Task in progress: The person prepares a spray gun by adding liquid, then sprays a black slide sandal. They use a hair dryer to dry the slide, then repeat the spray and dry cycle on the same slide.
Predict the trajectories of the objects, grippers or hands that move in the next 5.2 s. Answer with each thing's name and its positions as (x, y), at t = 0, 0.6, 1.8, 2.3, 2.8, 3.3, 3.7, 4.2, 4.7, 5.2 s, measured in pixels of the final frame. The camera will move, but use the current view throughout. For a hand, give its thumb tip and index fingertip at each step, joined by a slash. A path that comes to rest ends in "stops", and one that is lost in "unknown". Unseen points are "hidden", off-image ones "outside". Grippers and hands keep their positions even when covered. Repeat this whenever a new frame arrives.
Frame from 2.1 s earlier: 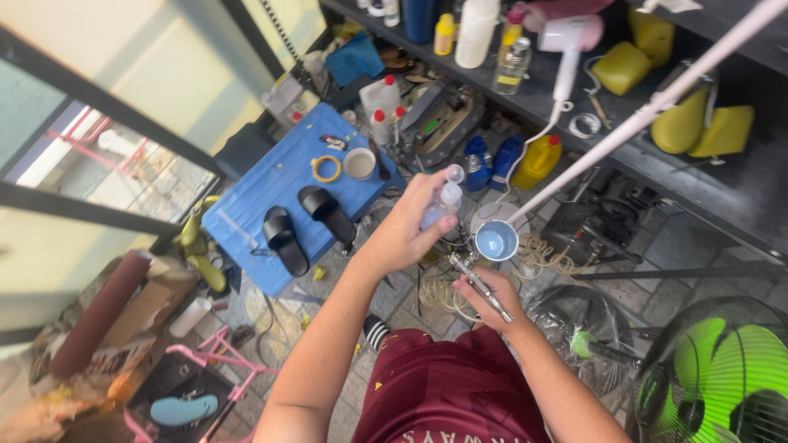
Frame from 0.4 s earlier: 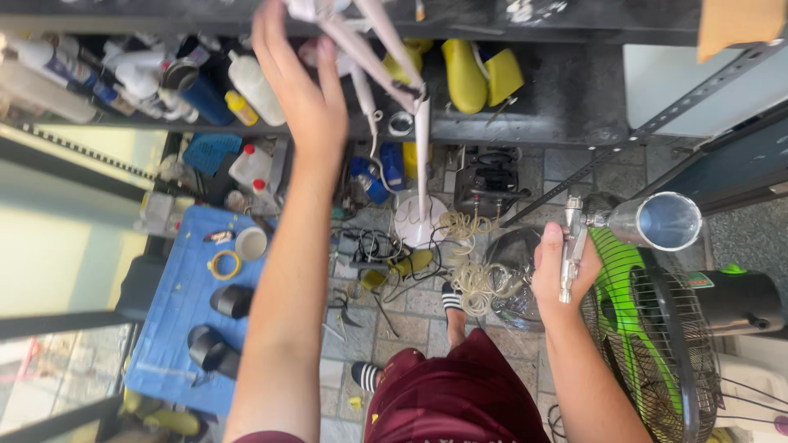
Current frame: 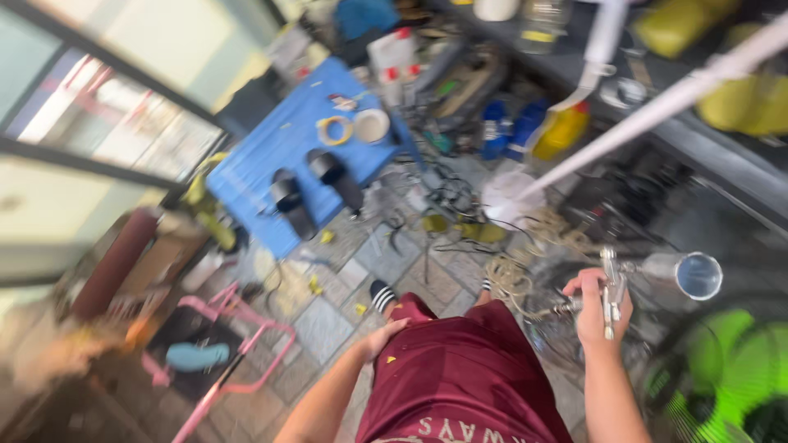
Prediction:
metal spray gun: (628, 281) (444, 245) (454, 193) (442, 193) (391, 241) (341, 325) (303, 328) (292, 332) (296, 328) (305, 314)
black slide sandal: (335, 178) (335, 178) (314, 187) (301, 188) (253, 274) (186, 371) (168, 372) (165, 378) (163, 380) (175, 376)
left hand: (412, 325)/(415, 320) (336, 379)/(348, 390) (340, 216)/(330, 227) (328, 211)/(327, 211) (286, 303)/(290, 294) (234, 378)/(216, 371) (214, 381)/(197, 373) (206, 386)/(189, 379) (200, 387)/(185, 381) (206, 378)/(190, 377)
right hand: (586, 273)/(584, 276) (423, 262)/(418, 263) (440, 214)/(436, 208) (428, 212)/(426, 208) (384, 266)/(386, 268) (333, 348)/(342, 349) (289, 349)/(309, 350) (286, 357)/(304, 359) (291, 350)/(312, 354) (295, 340)/(311, 338)

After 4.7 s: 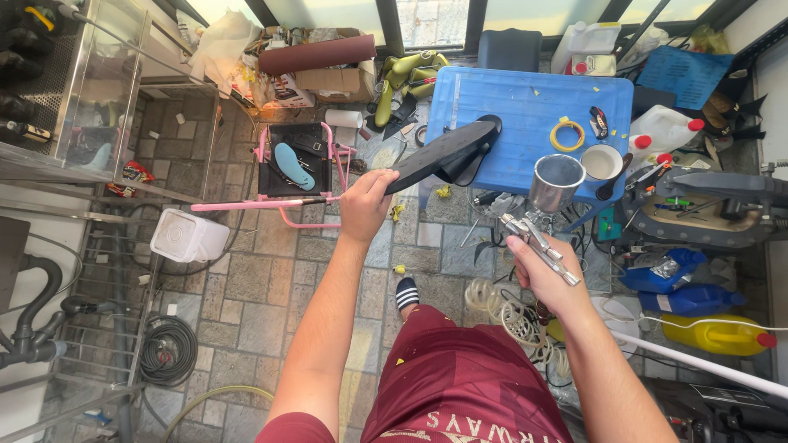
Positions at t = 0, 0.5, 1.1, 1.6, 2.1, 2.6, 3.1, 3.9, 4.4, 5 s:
metal spray gun: (537, 229) (557, 227) (545, 236) (563, 232) (539, 240) (556, 235) (545, 239) (568, 236) (542, 242) (564, 238)
black slide sandal: (445, 155) (447, 161) (442, 167) (440, 171) (438, 170) (440, 170) (440, 170) (447, 171) (452, 178) (453, 173)
left hand: (391, 189)/(395, 173) (400, 189)/(396, 174) (396, 193)/(391, 178) (394, 199)/(389, 183) (395, 200)/(391, 185) (395, 202)/(392, 187) (396, 199)/(394, 188) (399, 198)/(400, 190) (406, 199)/(409, 195) (403, 196)/(409, 193)
right hand: (513, 240)/(520, 262) (525, 237)/(528, 249) (519, 251)/(528, 274) (532, 239)/(536, 259) (518, 255)/(522, 273) (528, 247)/(534, 269) (519, 251)/(519, 253) (537, 245)/(536, 266) (517, 256)/(524, 276) (535, 246)/(537, 269)

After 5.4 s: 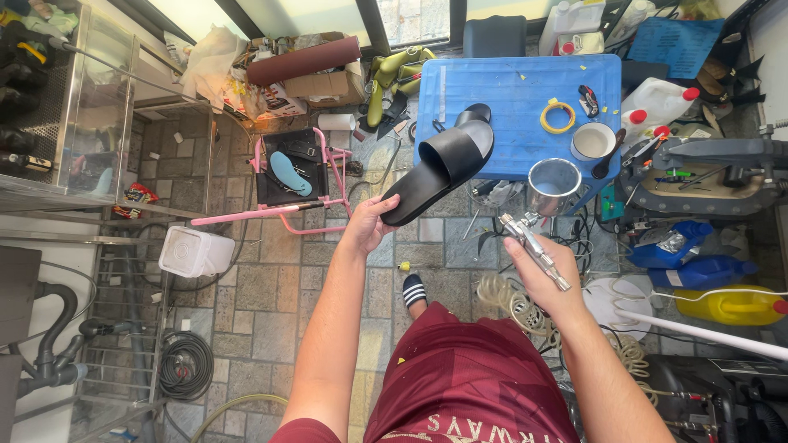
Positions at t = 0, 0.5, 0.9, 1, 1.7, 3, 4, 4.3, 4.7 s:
metal spray gun: (534, 230) (539, 227) (551, 226) (543, 226) (777, 403) outside outside outside outside
black slide sandal: (441, 170) (442, 171) (442, 181) (447, 179) (523, 233) (546, 165) (546, 143) stops
left hand: (393, 197)/(401, 195) (392, 196)/(397, 199) (403, 206)/(403, 199) (407, 205)/(405, 196) (494, 237)/(494, 229) (568, 177)/(563, 185) outside outside outside
right hand: (509, 243)/(513, 259) (512, 240)/(518, 263) (521, 234)/(523, 253) (516, 238)/(520, 257) (729, 386)/(744, 379) outside outside outside outside

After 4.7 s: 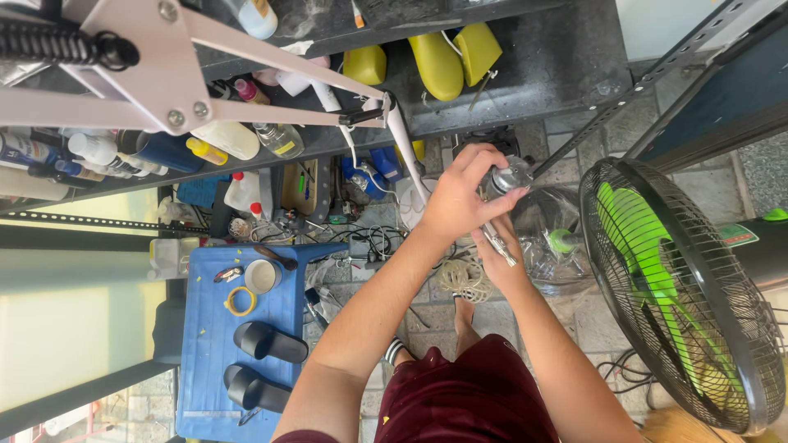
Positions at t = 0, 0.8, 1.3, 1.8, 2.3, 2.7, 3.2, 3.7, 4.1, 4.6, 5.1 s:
metal spray gun: (499, 221) (540, 140) (604, 64) (633, 120) (631, 155) hidden hidden hidden hidden hidden hidden
black slide sandal: (270, 342) (270, 342) (270, 342) (270, 342) (270, 342) (270, 342) (261, 352) (241, 356) (227, 419) outside outside
round metal spray cup lid: (511, 176) (567, 103) hidden hidden hidden hidden hidden hidden hidden hidden hidden
white and pink hair dryer: (308, 81) (308, 81) (308, 81) (308, 81) (308, 81) (308, 81) (299, 154) (289, 231) (281, 297) (262, 409) outside
left hand: (522, 194)/(504, 163) (583, 99)/(580, 65) (551, 145)/(542, 116) (392, 385)/(403, 397) (402, 415)/(401, 428) outside (284, 361)/(297, 365) (261, 371)/(263, 375) outside outside outside
right hand: (475, 231)/(479, 209) (516, 153)/(528, 140) (564, 114)/(576, 108) (595, 150)/(609, 149) (604, 150)/(638, 145) (468, 206)/(484, 190) (357, 139)/(355, 131) (377, 162)/(370, 142) (335, 305)/(320, 285) (304, 420)/(297, 399) outside/(281, 432)

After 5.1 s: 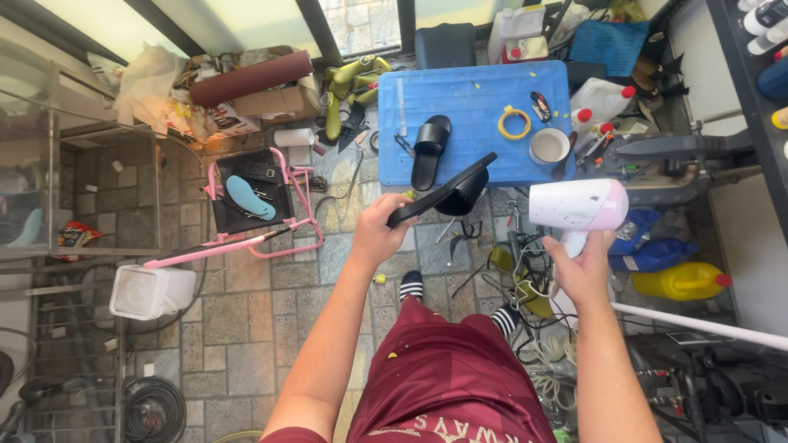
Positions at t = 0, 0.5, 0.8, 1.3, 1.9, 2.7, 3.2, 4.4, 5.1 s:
black slide sandal: (448, 192) (450, 200) (452, 203) (448, 202) (443, 196) (443, 210) (460, 223) stops
white and pink hair dryer: (577, 210) (534, 195) (532, 194) (527, 187) (536, 189) (532, 176) (540, 175) (542, 181) (532, 192)
left hand: (414, 217)/(406, 205) (419, 224)/(413, 211) (419, 228)/(411, 219) (416, 227)/(407, 220) (410, 223)/(402, 211) (411, 225)/(399, 217) (409, 224)/(413, 210) (434, 241)/(431, 216) (436, 239)/(434, 219)
right hand: (546, 239)/(577, 213) (535, 222)/(542, 204) (531, 220)/(532, 209) (524, 215)/(528, 204) (529, 213)/(537, 197) (529, 201)/(534, 196) (536, 200)/(541, 194) (543, 208)/(551, 194) (539, 217)/(543, 205)

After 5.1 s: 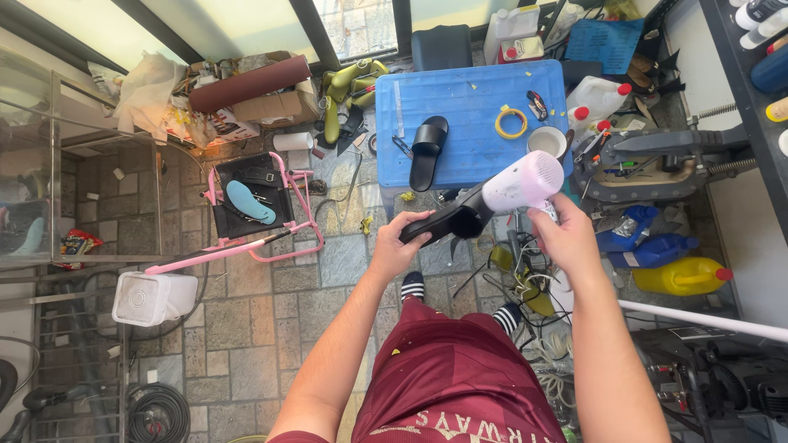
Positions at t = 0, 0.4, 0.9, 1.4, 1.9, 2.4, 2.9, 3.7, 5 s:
black slide sandal: (451, 219) (451, 213) (449, 207) (456, 214) (467, 216) (474, 232) (465, 225) (450, 224) (444, 214)
white and pink hair dryer: (524, 186) (539, 184) (535, 184) (540, 180) (574, 188) (577, 187) (575, 199) (501, 188) (529, 199)
left hand: (430, 236)/(428, 215) (422, 234)/(416, 213) (414, 228)/(408, 209) (419, 229)/(418, 210) (428, 255)/(441, 224) (437, 253)/(455, 216) (439, 247)/(443, 207) (444, 254)/(437, 204) (427, 237)/(431, 202)
right hand: (532, 211)/(535, 200) (541, 210)/(541, 203) (536, 212)/(536, 204) (540, 208)/(542, 201) (556, 211)/(552, 190) (558, 210)/(552, 184) (561, 226)/(563, 211) (505, 220)/(517, 201) (524, 229)/(530, 209)

